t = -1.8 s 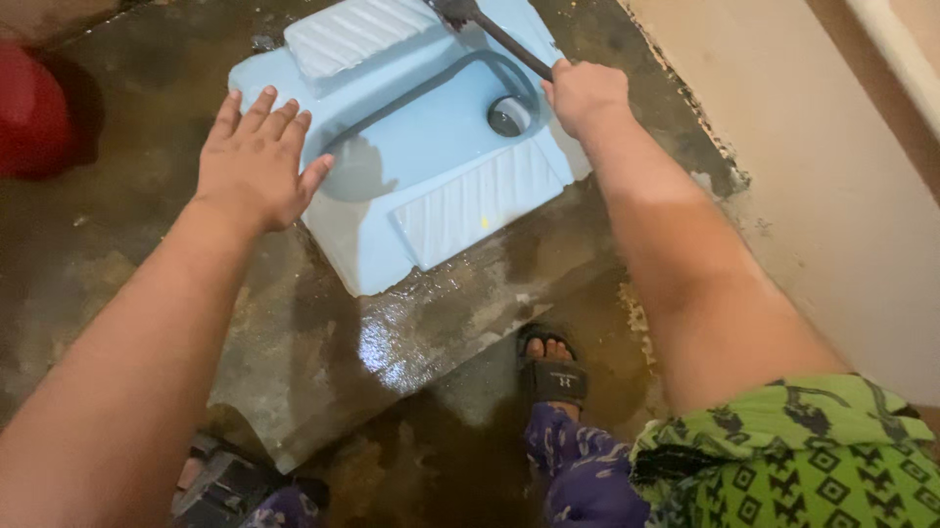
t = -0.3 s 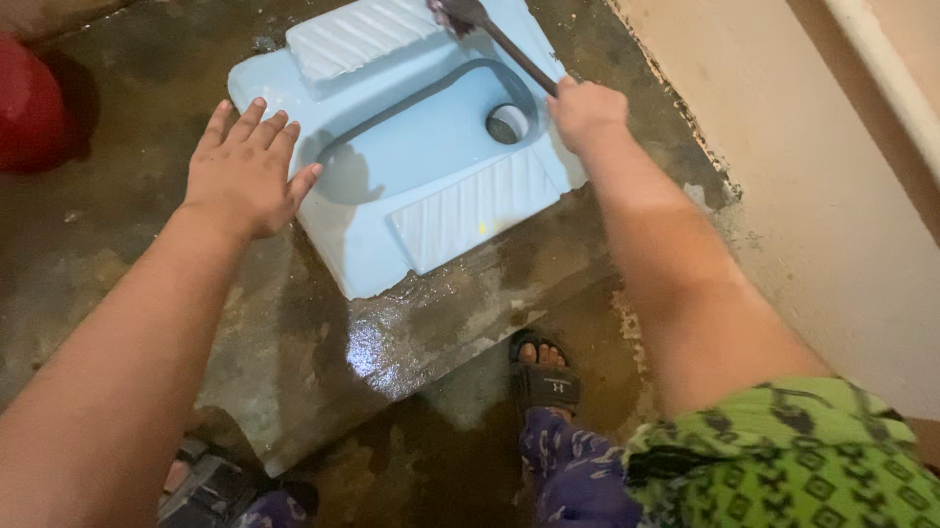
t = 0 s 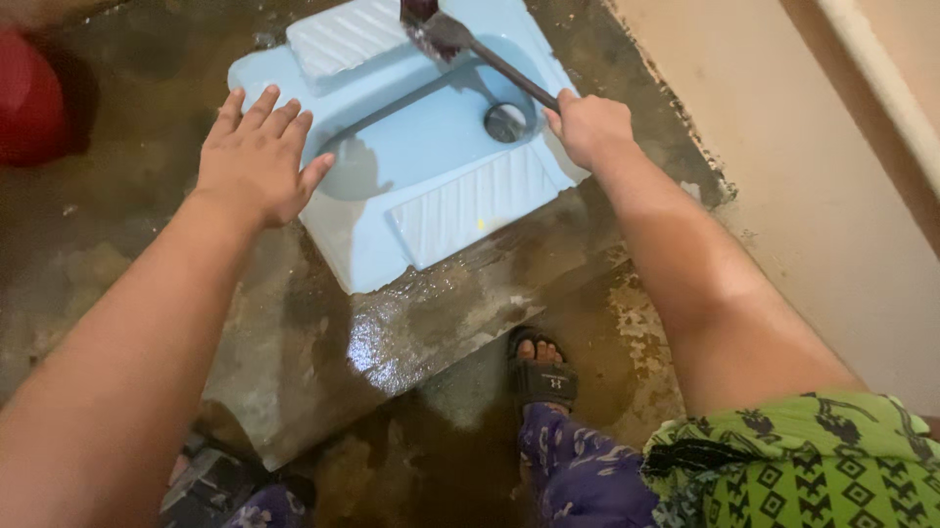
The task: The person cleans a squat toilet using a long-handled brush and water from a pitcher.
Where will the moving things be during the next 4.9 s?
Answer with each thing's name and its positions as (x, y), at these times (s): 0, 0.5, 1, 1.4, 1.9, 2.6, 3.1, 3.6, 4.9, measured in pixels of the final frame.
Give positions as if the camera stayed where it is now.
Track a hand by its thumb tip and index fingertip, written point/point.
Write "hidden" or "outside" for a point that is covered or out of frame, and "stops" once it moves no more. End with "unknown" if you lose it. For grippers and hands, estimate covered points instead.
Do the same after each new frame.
dark long-handled toilet brush: (507, 69) (473, 47) (482, 59) (445, 39) (505, 64) (491, 59) (448, 40) (507, 50) (458, 57)
left hand: (326, 159)/(302, 111) (309, 165)/(284, 119) (310, 164)/(286, 119) (307, 162)/(281, 117) (307, 162)/(284, 117) (311, 158)/(287, 113) (316, 153)/(293, 107) (317, 153)/(294, 107) (307, 157)/(282, 110)
right hand: (549, 111)/(571, 110) (503, 85)/(525, 84) (514, 97)/(536, 94) (469, 78)/(489, 77) (540, 111)/(561, 110) (522, 105)/(544, 106) (473, 80)/(490, 81) (534, 98)/(555, 100) (497, 102)/(520, 103)

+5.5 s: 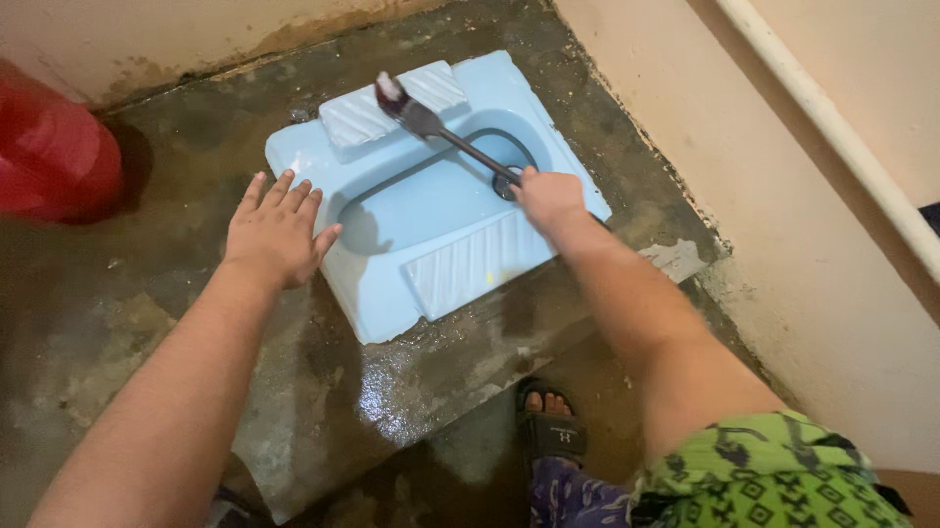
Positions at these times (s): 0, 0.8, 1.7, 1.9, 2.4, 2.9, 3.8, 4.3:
dark long-handled toilet brush: (473, 151) (450, 134) (448, 135) (480, 151) (419, 147) (447, 161) (442, 156) (413, 149)
left hand: (336, 228)/(315, 188) (328, 229)/(308, 191) (321, 230)/(300, 193) (325, 229)/(304, 193) (331, 231)/(311, 191) (313, 232)/(292, 194) (305, 237)/(284, 198) (305, 237)/(283, 198)
right hand: (513, 188)/(531, 187) (484, 173)/(501, 174) (480, 171)/(500, 170) (517, 190)/(541, 190) (450, 180)/(472, 179) (490, 194)/(513, 192) (480, 192)/(502, 192) (446, 186)/(464, 184)

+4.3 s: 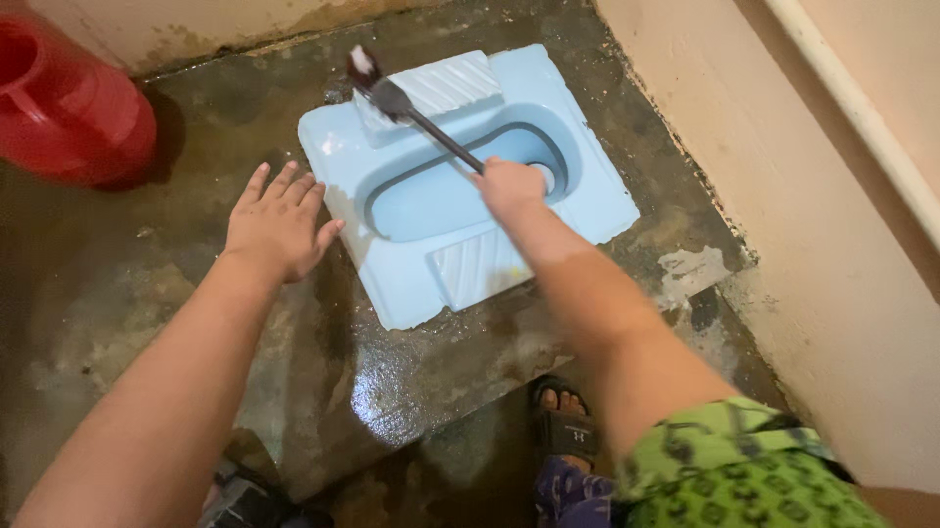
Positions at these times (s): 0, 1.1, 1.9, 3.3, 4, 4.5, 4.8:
dark long-handled toilet brush: (444, 139) (423, 161) (411, 161) (382, 167) (368, 187) (401, 180) (404, 184)
right hand: (474, 178)/(491, 177) (455, 193)/(474, 190) (435, 203)/(456, 206) (398, 203)/(413, 213) (400, 217)/(417, 227) (426, 223)/(444, 228) (431, 223)/(449, 232)

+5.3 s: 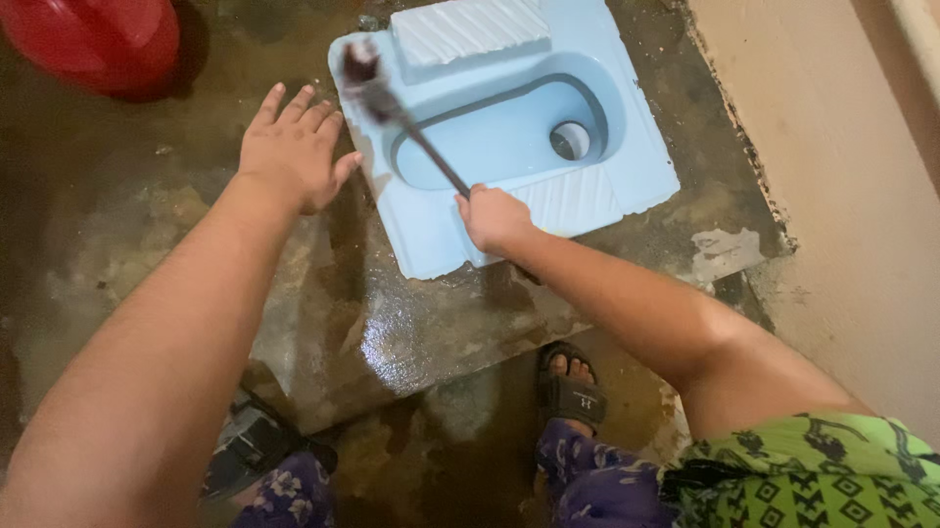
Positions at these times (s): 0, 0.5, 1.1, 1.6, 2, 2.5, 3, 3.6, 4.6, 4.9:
dark long-handled toilet brush: (430, 151) (425, 168) (423, 140) (421, 144) (430, 138) (391, 167) (405, 139) (402, 148) (408, 140) (413, 149)
right hand: (455, 200)/(476, 210) (439, 240)/(442, 207) (456, 232)/(460, 208) (443, 230)/(450, 206) (458, 225)/(465, 204) (442, 243)/(444, 217) (446, 220)/(450, 198) (435, 232)/(445, 208) (426, 203)/(446, 189) (443, 223)/(450, 188)

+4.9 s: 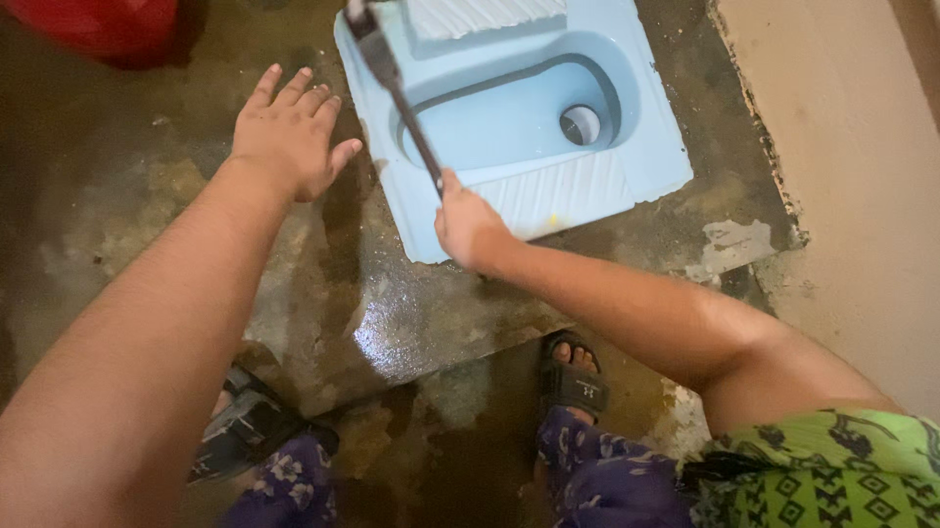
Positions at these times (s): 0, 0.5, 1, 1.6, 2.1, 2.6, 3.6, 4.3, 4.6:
dark long-handled toilet brush: (414, 129) (396, 143) (452, 117) (525, 88) (625, 65) (602, 56) (616, 58) (642, 59) (633, 67)
left hand: (355, 143)/(332, 95) (356, 142)/(334, 95) (358, 147)/(340, 99) (392, 149)/(374, 101) (423, 145)/(409, 98) (435, 142)/(426, 91) stops
right hand: (443, 207)/(451, 171) (436, 232)/(442, 208) (474, 195)/(479, 179) (554, 171)/(565, 147) (626, 135)/(637, 118) (616, 133)/(624, 115) (634, 138)/(641, 124) (644, 138)/(651, 124) (645, 149)/(650, 137)

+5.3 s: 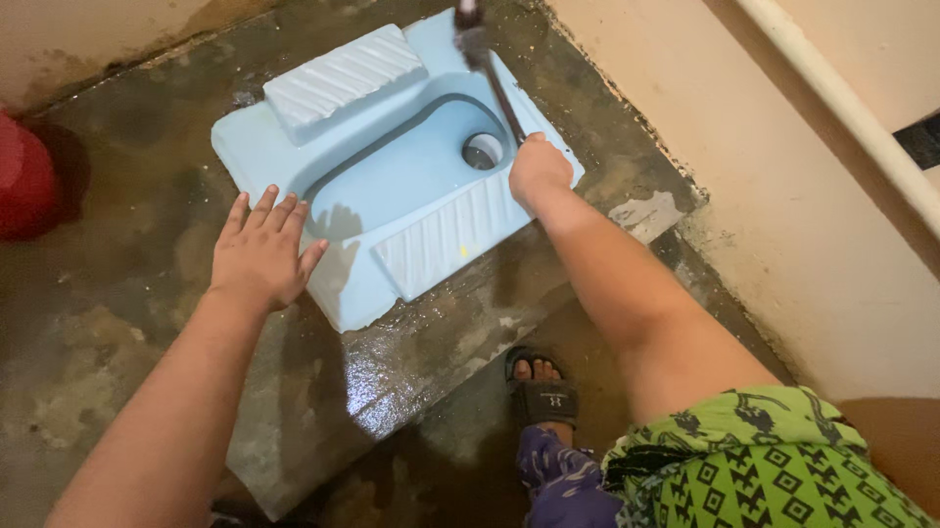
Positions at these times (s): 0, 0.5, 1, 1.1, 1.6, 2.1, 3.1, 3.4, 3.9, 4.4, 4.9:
dark long-handled toilet brush: (502, 100) (492, 101) (477, 100) (494, 95) (483, 111) (510, 102) (493, 89) (440, 83) (446, 205) (509, 249) (498, 313)
left hand: (320, 243)/(299, 201) (330, 250)/(302, 203) (333, 250)/(304, 204) (332, 251)/(303, 205) (332, 249)/(303, 205) (330, 250)/(302, 203) (332, 225)/(303, 177) (319, 208)/(276, 161) (350, 280)/(300, 220) (450, 304)/(397, 242) (446, 362)/(403, 317)
right hand: (529, 162)/(534, 151) (524, 166)/(530, 143) (515, 163)/(520, 142) (518, 154)/(527, 135) (521, 170)/(523, 147) (526, 154)/(530, 141) (516, 124)/(516, 126) (433, 138)/(444, 142) (450, 287)/(463, 245) (474, 345)/(529, 292) (475, 401)/(511, 372)

